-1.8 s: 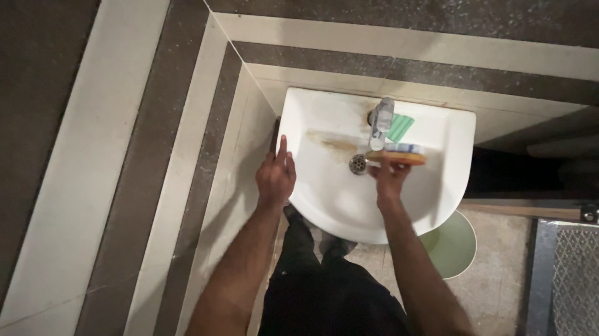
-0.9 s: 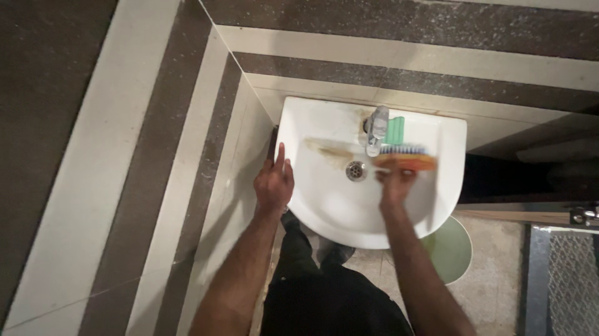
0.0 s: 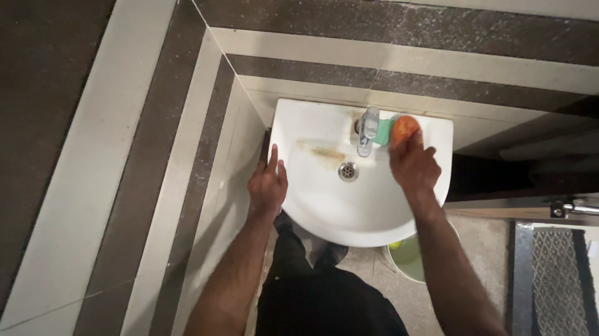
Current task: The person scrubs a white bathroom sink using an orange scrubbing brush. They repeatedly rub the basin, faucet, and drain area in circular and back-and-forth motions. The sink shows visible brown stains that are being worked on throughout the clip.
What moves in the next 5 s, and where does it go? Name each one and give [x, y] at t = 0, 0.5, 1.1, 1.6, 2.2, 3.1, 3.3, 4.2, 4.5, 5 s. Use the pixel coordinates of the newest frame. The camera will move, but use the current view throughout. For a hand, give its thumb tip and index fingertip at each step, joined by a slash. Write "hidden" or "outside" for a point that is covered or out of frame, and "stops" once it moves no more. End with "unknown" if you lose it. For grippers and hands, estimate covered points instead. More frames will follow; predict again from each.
orange scrubbing brush: [404, 136] [418, 130] [407, 145] [426, 142] [406, 147] [413, 144] [407, 139] [425, 145] [443, 138] [432, 144]
left hand: [281, 164]/[275, 145] [281, 162]/[274, 144] [285, 161]/[277, 146] [298, 151]/[282, 128] [295, 149]/[282, 129] stops
right hand: [393, 147]/[423, 131] [395, 146]/[427, 124] [393, 162]/[423, 135] [404, 156]/[437, 134] [391, 164]/[423, 135] [395, 162]/[425, 134] [390, 156]/[424, 129] [412, 163]/[445, 133] [424, 153]/[462, 130] [417, 160]/[452, 132]

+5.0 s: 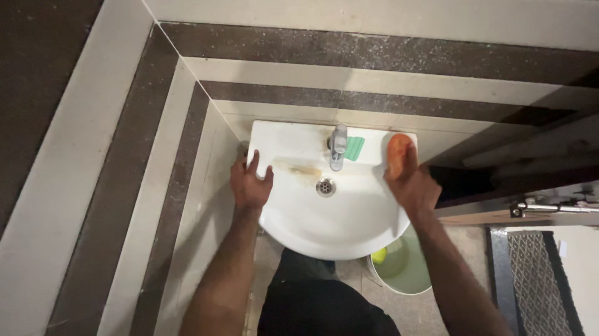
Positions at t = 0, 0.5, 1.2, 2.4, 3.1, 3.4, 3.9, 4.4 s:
orange scrubbing brush: [400, 156] [400, 153] [387, 148] [374, 158] [379, 157] [385, 150] [413, 148] [425, 148]
right hand: [388, 172]/[416, 145] [383, 168]/[413, 146] [367, 167]/[396, 141] [355, 175]/[384, 149] [361, 173]/[393, 146] [367, 167]/[398, 143] [391, 162]/[424, 142] [402, 158]/[437, 137]

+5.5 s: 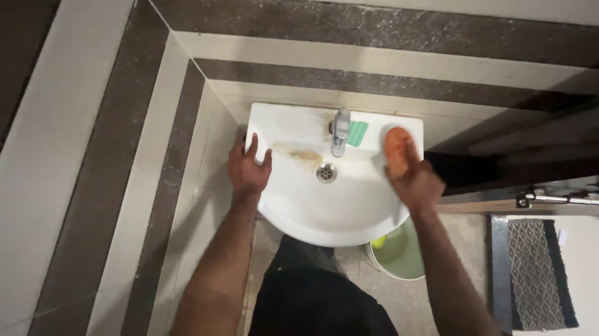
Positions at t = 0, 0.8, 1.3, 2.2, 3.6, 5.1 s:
orange scrubbing brush: [400, 150] [377, 147] [382, 144] [375, 148] [392, 150] [417, 133]
right hand: [386, 168]/[411, 140] [361, 163]/[391, 135] [365, 163]/[393, 134] [355, 167]/[386, 140] [372, 165]/[405, 143] [401, 149]/[427, 127]

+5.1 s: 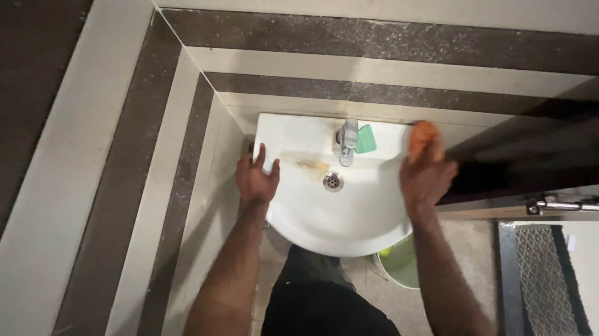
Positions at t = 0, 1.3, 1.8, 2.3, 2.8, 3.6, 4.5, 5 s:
orange scrubbing brush: [423, 143] [362, 170] [385, 157] [361, 172] [365, 161] [376, 141] [370, 142] [367, 149]
green ridged soap bar: [366, 139] [367, 142] [395, 135] stops
right hand: [407, 159]/[432, 137] [349, 187]/[363, 164] [371, 176]/[389, 153] [347, 188]/[363, 164] [349, 179]/[368, 154] [360, 155]/[382, 136] [357, 160]/[375, 137] [351, 167]/[370, 140]

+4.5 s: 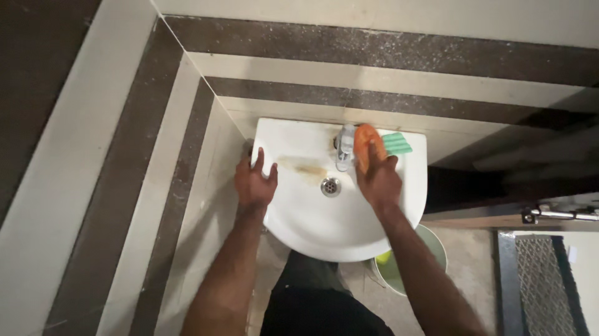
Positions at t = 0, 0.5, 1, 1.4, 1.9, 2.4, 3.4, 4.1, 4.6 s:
orange scrubbing brush: [369, 147] [365, 154] [359, 167] [360, 169] [352, 167] [342, 173] [313, 171] [310, 151] [301, 158]
left hand: [275, 166]/[262, 149] [276, 168]/[264, 150] [275, 166]/[262, 149] [276, 167]/[262, 150] [275, 166]/[260, 149] [275, 167]/[262, 150] [274, 167]/[261, 149] [263, 165]/[261, 151] [264, 165]/[261, 150]
right hand: [355, 165]/[373, 142] [350, 171]/[369, 145] [344, 185]/[361, 159] [343, 185]/[362, 162] [335, 187]/[353, 162] [329, 192]/[334, 164] [304, 194]/[314, 163] [294, 171]/[315, 141] [292, 184]/[303, 149]

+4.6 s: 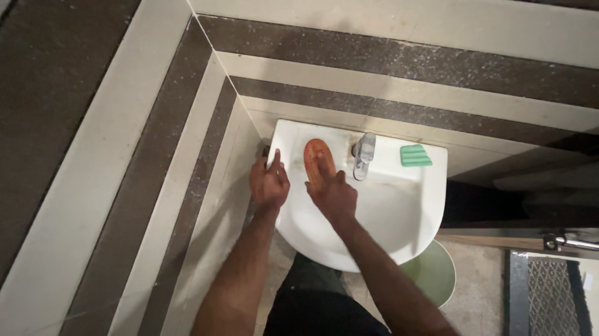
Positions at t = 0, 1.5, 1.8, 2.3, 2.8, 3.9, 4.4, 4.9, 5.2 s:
orange scrubbing brush: [319, 162] [336, 156] [335, 155] [310, 156] [302, 149] [280, 160] [299, 138] [300, 163] [314, 159]
left hand: [281, 166]/[279, 151] [280, 166]/[278, 151] [280, 166]/[277, 151] [280, 166]/[277, 152] [274, 165]/[266, 148] [262, 165]/[251, 150] [260, 164]/[249, 152] [272, 162]/[257, 153] [273, 162]/[259, 153]
right hand: [307, 188]/[322, 154] [314, 173]/[341, 147] [314, 174]/[342, 149] [299, 183]/[311, 149] [289, 173]/[303, 140] [291, 185]/[281, 158] [295, 163]/[303, 134] [291, 191]/[300, 155] [304, 185]/[319, 155]

